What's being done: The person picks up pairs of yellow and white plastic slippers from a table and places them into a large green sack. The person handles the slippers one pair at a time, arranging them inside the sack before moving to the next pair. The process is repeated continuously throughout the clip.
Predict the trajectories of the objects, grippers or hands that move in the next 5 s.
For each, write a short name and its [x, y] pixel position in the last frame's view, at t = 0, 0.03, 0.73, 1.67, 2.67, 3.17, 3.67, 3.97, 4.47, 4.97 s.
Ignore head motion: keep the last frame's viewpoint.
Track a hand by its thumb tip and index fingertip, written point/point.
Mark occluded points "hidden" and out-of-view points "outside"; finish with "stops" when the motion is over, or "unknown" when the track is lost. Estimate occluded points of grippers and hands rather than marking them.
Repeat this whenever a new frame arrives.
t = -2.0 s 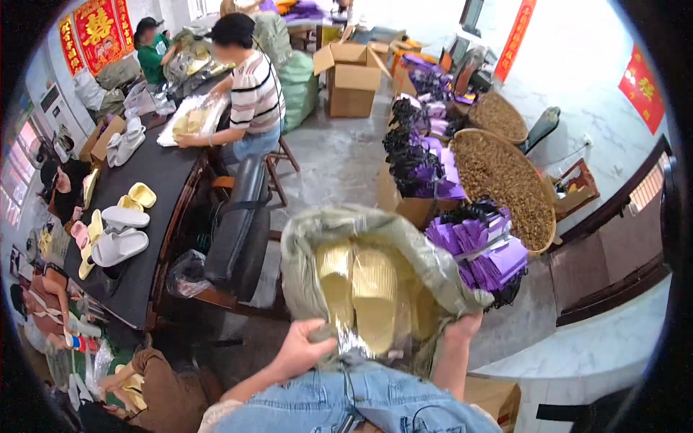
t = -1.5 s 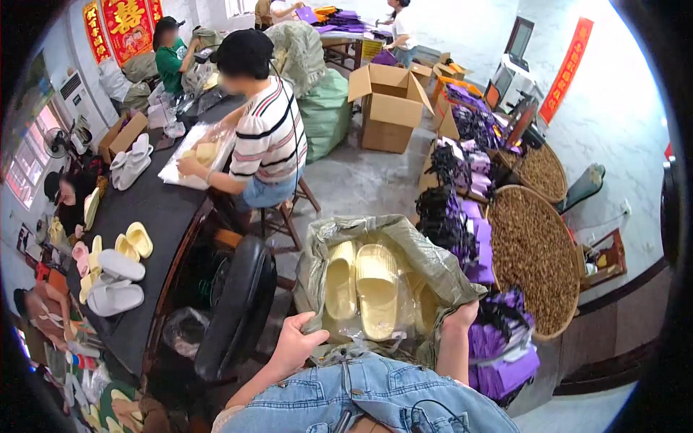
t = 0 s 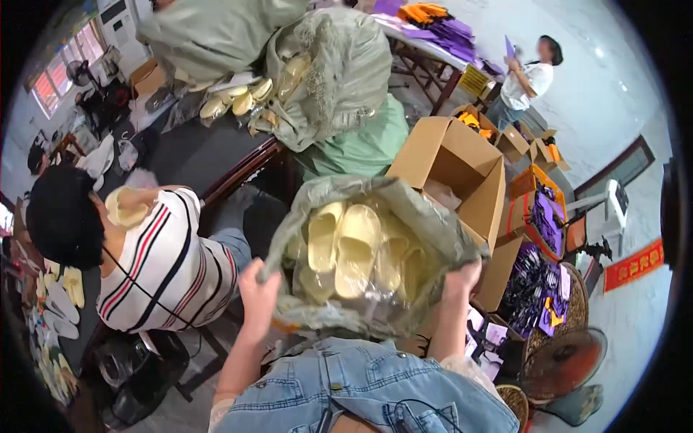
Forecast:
green woven sack filled with slippers: [366, 255] [364, 249] [346, 226] hidden hidden hidden hidden hidden hidden hidden
left hand: [273, 278]/[265, 281] [270, 263]/[263, 266] [317, 285]/[304, 267] outside/[227, 432] outside unknown
right hand: [472, 250]/[464, 236] [470, 235]/[462, 222] [413, 215]/[415, 219] [213, 419]/[208, 417] outside unknown

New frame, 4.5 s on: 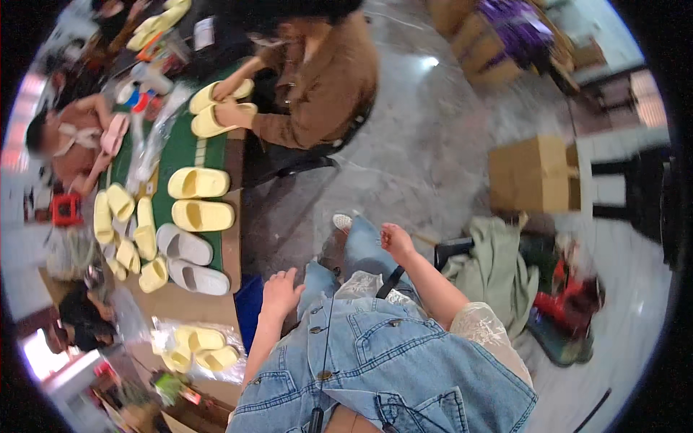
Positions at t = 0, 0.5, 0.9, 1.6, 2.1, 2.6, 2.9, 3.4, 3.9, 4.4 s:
empty green woven sack with frayed edge: [493, 276] [493, 276] [493, 276] [493, 276] [493, 276] [408, 244] [408, 253] [350, 263] [361, 255] [281, 275]
wooden chair draped with green sacks: [471, 265] [471, 265] [462, 273] [456, 254] [424, 214] [422, 199] stops
left hand: [303, 288]/[293, 272] [308, 321]/[305, 304] [338, 329]/[338, 314] [322, 333]/[319, 319] [301, 340]/[296, 327] [341, 327]/[334, 304] [388, 321]/[376, 291] [284, 317]/[298, 303] [291, 314]/[269, 300] [215, 388]/[207, 373]
right hand: [384, 227]/[384, 230] [427, 313]/[426, 313] [448, 330]/[452, 332] [435, 294]/[437, 291] [406, 187]/[416, 187] [402, 275]/[406, 265] [398, 309]/[399, 305] [414, 293]/[424, 276] [438, 338]/[415, 317] [312, 384]/[303, 350]

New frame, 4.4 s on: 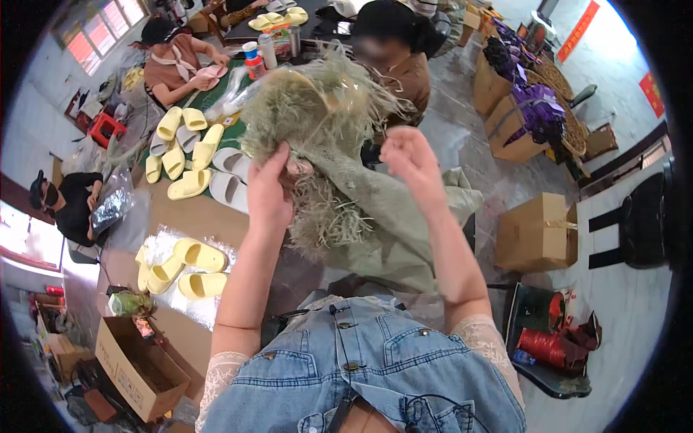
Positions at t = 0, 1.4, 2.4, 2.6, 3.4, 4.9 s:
empty green woven sack with frayed edge: [341, 168] [250, 161] [275, 248] [253, 239] [308, 209] [292, 248]
left hand: [287, 147]/[290, 136] [89, 231]/[79, 219] [216, 223]/[222, 214] [213, 214]/[222, 205] [276, 226]/[281, 224] [260, 242]/[256, 240]

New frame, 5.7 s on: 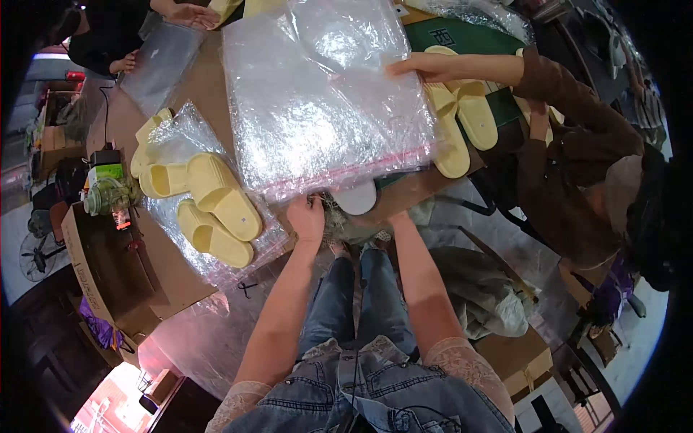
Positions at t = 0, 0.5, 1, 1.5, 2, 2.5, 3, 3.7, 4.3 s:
stack of clear plastic bags: [325, 97] [325, 97] [323, 92] [285, 84] [150, 66] [185, 84] [172, 88] stops
left hand: [316, 197]/[309, 192] [236, 177]/[232, 174] [277, 124]/[275, 132] [237, 131]/[248, 131] [104, 122]/[120, 116] [152, 115]/[156, 123] [164, 156]/[144, 149] [198, 224]/[172, 212] [190, 138]/[161, 124]
right hand: [371, 192]/[380, 179] [451, 163]/[455, 156] [369, 80]/[415, 69] [333, 66]/[353, 51] [132, 24]/outside [229, 84]/[235, 66] [348, 211]/[347, 208] [306, 226]/[304, 219] [225, 96]/[229, 95]

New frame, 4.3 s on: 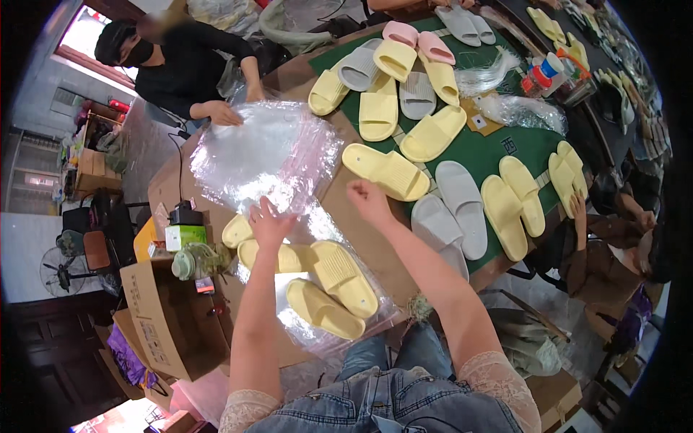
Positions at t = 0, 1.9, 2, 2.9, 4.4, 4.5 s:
stack of clear plastic bags: [267, 155] [263, 204] [260, 210] [227, 381] [302, 281] [302, 282]
yellow plastic slipper: [323, 310] [323, 310] [323, 309] [324, 305] [367, 242] [367, 242]
yellow plastic slipper: [344, 277] [344, 277] [344, 277] [355, 282] [406, 242] [406, 242]
yellow plastic slipper: [277, 257] [277, 257] [277, 257] [277, 257] [259, 202] [258, 204]
left hand: [295, 217]/[262, 198] [273, 264]/[282, 268] [269, 271]/[279, 275] [284, 409]/[270, 398] [335, 276]/[303, 259] [337, 272]/[305, 256]
right hand: [350, 191]/[350, 189] [308, 302]/[285, 273] [309, 310]/[284, 283] [333, 297]/[353, 293] [259, 198]/[266, 201] [259, 201]/[268, 202]

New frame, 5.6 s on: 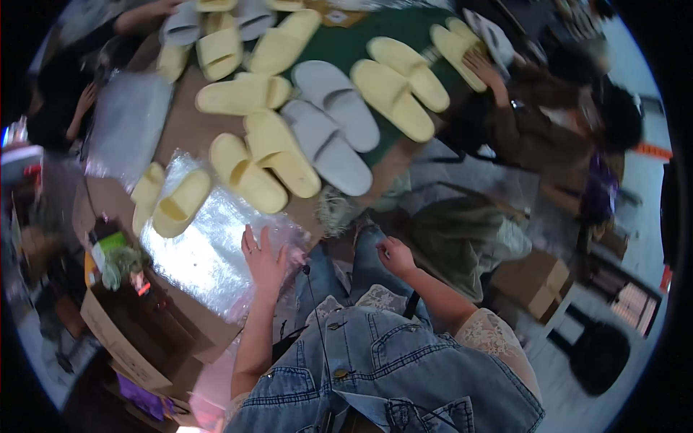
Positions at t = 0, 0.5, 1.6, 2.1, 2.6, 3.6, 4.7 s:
chair with black seat and red backrest: hidden [405, 360] [397, 344] [364, 271] hidden hidden hidden
left hand: [286, 247]/[264, 227] [287, 254]/[274, 222] [291, 273]/[283, 233] [283, 280]/[276, 247] [287, 341]/[288, 344] unknown
right hand: [381, 252]/[380, 248] [372, 334]/[371, 333] [353, 313]/[363, 311] [350, 250]/[357, 252] [361, 231]/[370, 229] [377, 233]/[385, 234] [447, 257]/[455, 250]

